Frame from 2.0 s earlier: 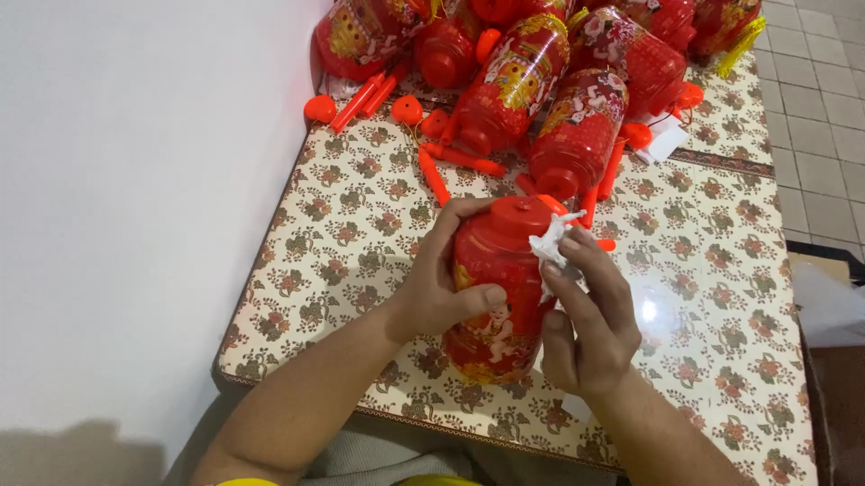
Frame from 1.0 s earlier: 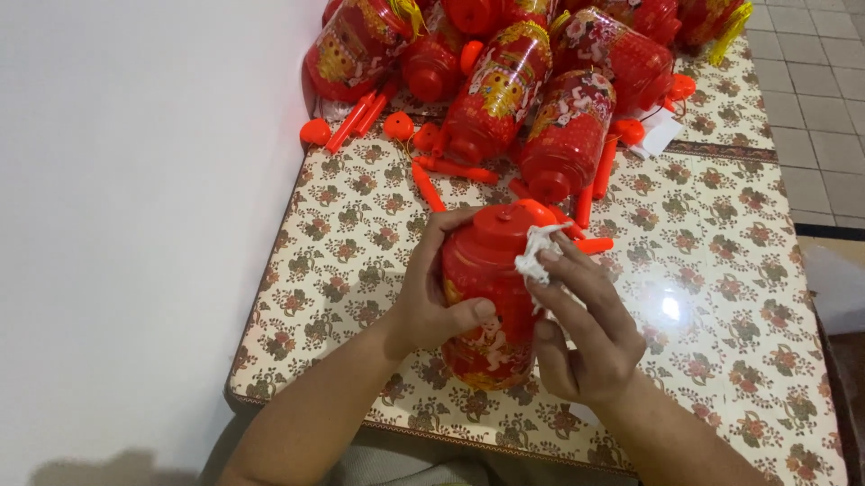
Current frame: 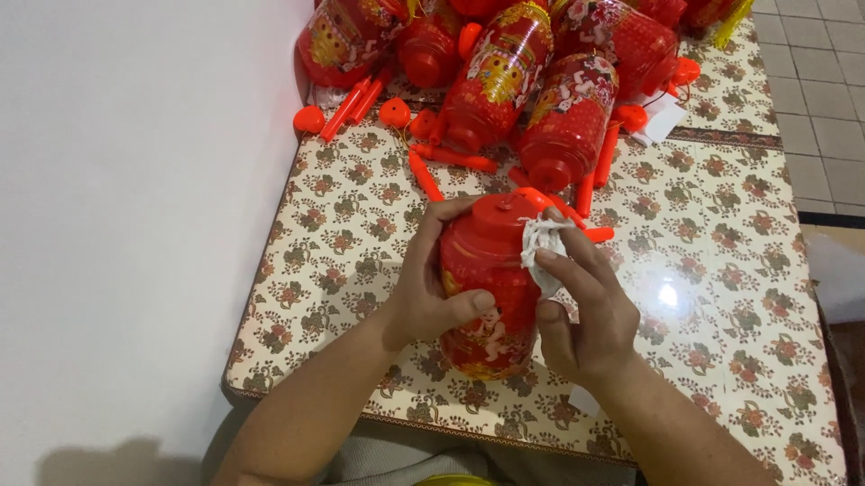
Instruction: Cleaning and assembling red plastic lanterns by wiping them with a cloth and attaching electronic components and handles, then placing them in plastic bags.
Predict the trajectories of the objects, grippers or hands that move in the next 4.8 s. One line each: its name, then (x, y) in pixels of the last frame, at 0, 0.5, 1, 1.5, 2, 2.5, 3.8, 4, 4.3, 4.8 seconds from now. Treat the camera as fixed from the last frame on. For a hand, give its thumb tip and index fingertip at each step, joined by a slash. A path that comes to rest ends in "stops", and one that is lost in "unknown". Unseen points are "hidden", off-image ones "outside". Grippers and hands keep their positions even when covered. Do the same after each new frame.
red plastic lantern with printed figures and yellow tassel: (491, 285) (488, 284) (488, 284) (487, 281) (480, 269) (493, 287) stops
crumpled white wiping cloth: (543, 250) (541, 239) (529, 249) (520, 258) (536, 250) (555, 235) (560, 232) (563, 233) (559, 233) (600, 245)
left hand: (498, 304)/(485, 206) (498, 305)/(486, 208) (498, 305)/(485, 209) (487, 291)/(479, 206) (478, 270)/(463, 195) (493, 296)/(482, 211) (490, 299)/(486, 203) (487, 302)/(485, 204) (484, 296)/(482, 202) (491, 302)/(485, 207)
right hand: (555, 308)/(547, 259) (557, 308)/(547, 252) (543, 339)/(526, 255) (519, 295)/(519, 273) (530, 274)/(542, 258) (579, 251)/(563, 241) (584, 252)/(574, 234) (585, 260)/(596, 217) (572, 262)/(571, 239) (611, 260)/(621, 234)

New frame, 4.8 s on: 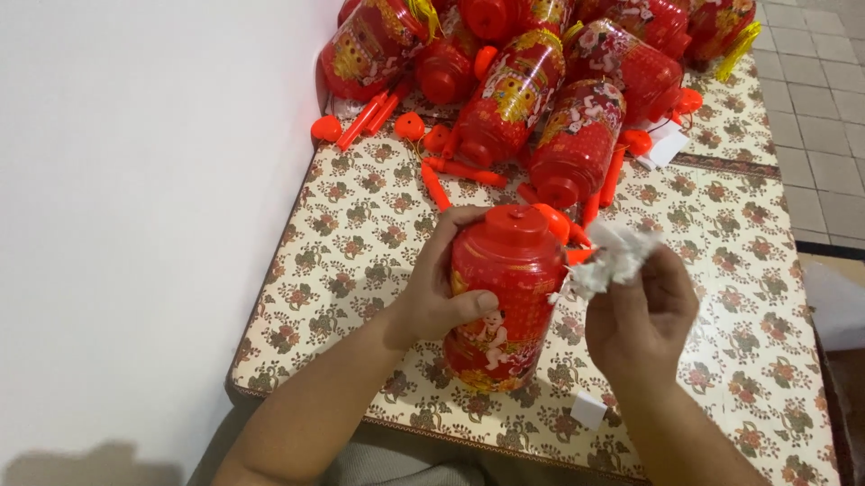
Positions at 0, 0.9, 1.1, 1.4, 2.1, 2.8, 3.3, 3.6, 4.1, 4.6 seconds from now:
crumpled white wiping cloth: (608, 258) (554, 281) (549, 272) (557, 262) (584, 279) (575, 256) (564, 255) (551, 277) (560, 261) (557, 258)
left hand: (505, 306)/(501, 216) (512, 331)/(514, 235) (513, 337)/(513, 241) (508, 321)/(505, 226) (519, 343)/(519, 242) (514, 334)/(511, 232) (511, 325)/(506, 229) stops
right hand: (619, 273)/(629, 248) (566, 301)/(558, 284) (573, 289)/(570, 270) (590, 262)/(572, 246) (566, 296)/(585, 272) (572, 268)/(582, 259) (578, 267)/(567, 254) (561, 290)/(548, 278) (577, 278)/(560, 260) (582, 283)/(558, 258)

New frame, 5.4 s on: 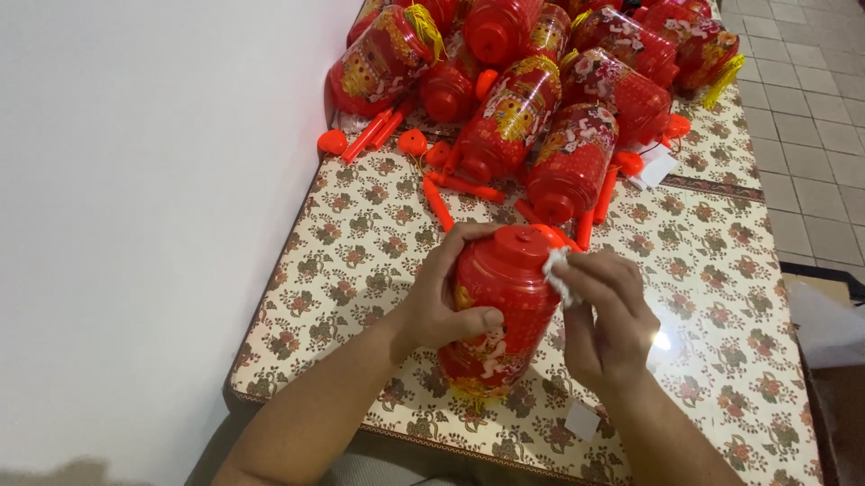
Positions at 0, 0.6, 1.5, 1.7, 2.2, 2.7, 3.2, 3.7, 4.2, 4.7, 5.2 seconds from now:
red plastic lantern with printed figures and yellow tassel: (499, 309) (497, 309) (499, 313) (501, 311) (498, 311) (495, 300) (502, 304) (501, 301) (503, 312) (501, 331) (501, 330)
crumpled white wiping cloth: (557, 271) (545, 290) (546, 289) (559, 274) (550, 290) (559, 266) (562, 257) (564, 266) (570, 285) (552, 287) (550, 288)
left hand: (504, 324)/(503, 235) (502, 317)/(508, 239) (516, 331)/(513, 241) (509, 331)/(510, 241) (512, 338)/(513, 248) (500, 304)/(503, 224) (497, 317)/(505, 228) (503, 325)/(504, 233) (513, 332)/(515, 247) (520, 351)/(531, 266) (520, 351)/(531, 265)
right hand: (582, 289)/(554, 270) (564, 301)/(548, 290) (578, 301)/(546, 287) (585, 289)/(556, 272) (578, 306)/(549, 291) (578, 282)/(557, 255) (582, 291)/(557, 250) (578, 285)/(564, 264) (578, 297)/(576, 289) (572, 296)/(556, 282) (574, 299)/(554, 285)

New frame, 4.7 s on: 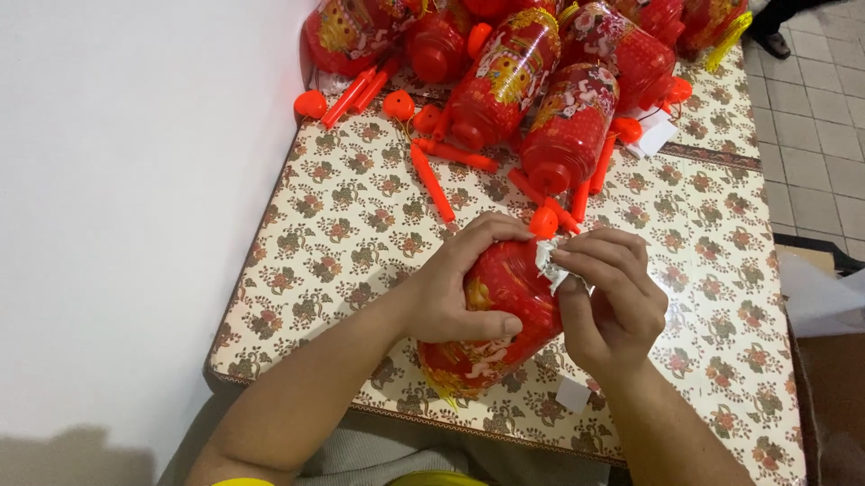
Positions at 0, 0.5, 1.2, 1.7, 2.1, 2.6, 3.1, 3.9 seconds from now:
red plastic lantern with printed figures and yellow tassel: (496, 311) (496, 309) (493, 310) (492, 296) (493, 290) (496, 291) (492, 283) (487, 261)
crumpled white wiping cloth: (550, 263) (548, 264) (546, 267) (543, 268) (551, 261) (566, 240) (550, 260) (530, 270)
left hand: (516, 332)/(528, 240) (516, 332)/(529, 240) (515, 331)/(528, 237) (507, 304)/(515, 217) (508, 305)/(506, 212) (501, 311)/(507, 215) (500, 302)/(502, 207) (478, 257)/(476, 176)
right hand: (571, 273)/(555, 257) (573, 275)/(553, 261) (575, 280)/(548, 268) (560, 290)/(548, 279) (575, 269)/(555, 270) (615, 282)/(572, 248) (556, 269)/(553, 271) (536, 280)/(524, 290)

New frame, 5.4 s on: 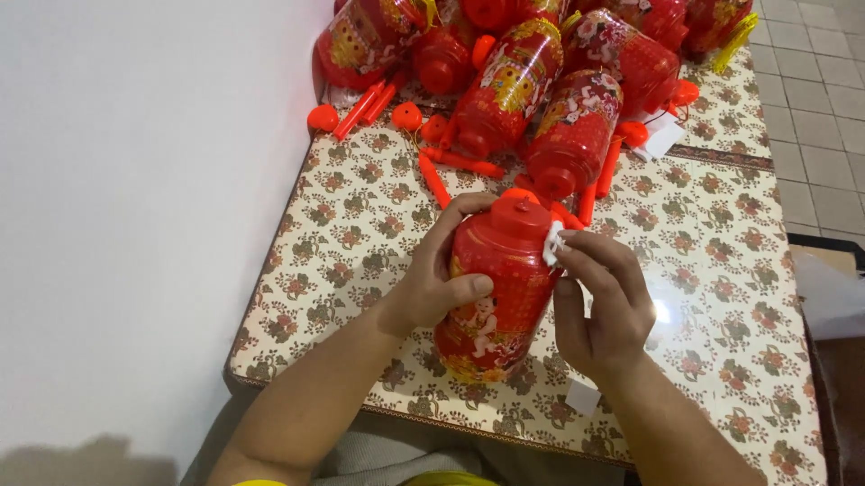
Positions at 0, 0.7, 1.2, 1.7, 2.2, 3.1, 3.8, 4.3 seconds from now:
red plastic lantern with printed figures and yellow tassel: (495, 286) (494, 281) (485, 270) (485, 276) (497, 299) (498, 284) (511, 275) (515, 280)
crumpled white wiping cloth: (554, 243) (552, 260) (504, 302) (521, 305) (553, 279) (553, 248) (567, 283) (571, 270)
left hand: (497, 293)/(505, 208) (490, 273)/(493, 195) (461, 241)/(466, 187) (467, 247)/(475, 193) (504, 313)/(516, 220) (508, 305)/(508, 210) (528, 326)/(502, 226) (529, 339)/(500, 243)
right hand: (577, 278)/(561, 251) (549, 282)/(543, 290) (489, 339)/(491, 337) (489, 334)/(508, 321) (565, 278)/(556, 286) (563, 286)/(556, 249) (558, 302)/(565, 278) (576, 291)/(575, 270)

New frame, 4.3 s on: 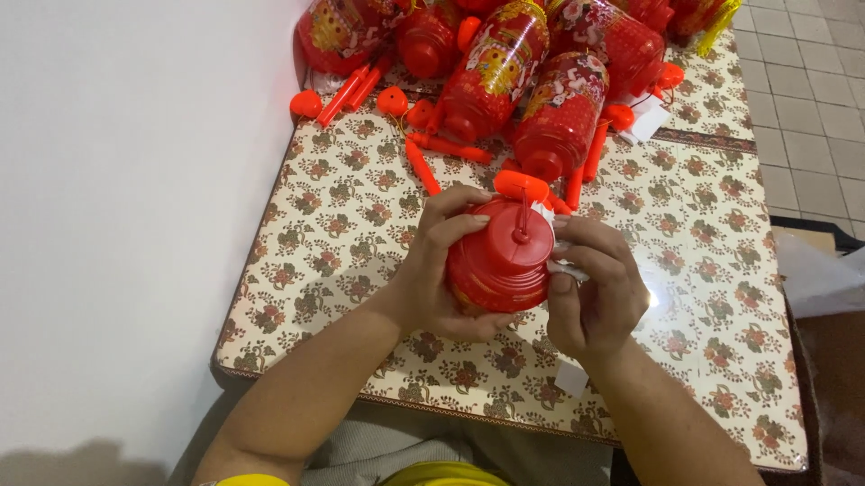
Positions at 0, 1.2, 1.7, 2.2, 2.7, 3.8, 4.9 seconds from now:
red plastic lantern with printed figures and yellow tassel: (500, 262) (491, 270) (487, 275) stops
crumpled white wiping cloth: (556, 251) (552, 250) (544, 254) (543, 262) stops
left hand: (515, 320)/(484, 224) (502, 312)/(484, 210) (492, 310)/(485, 206) stops
right hand: (561, 271)/(560, 251) (564, 269)/(547, 247) (562, 279)/(537, 255) (551, 301)/(533, 266) stops

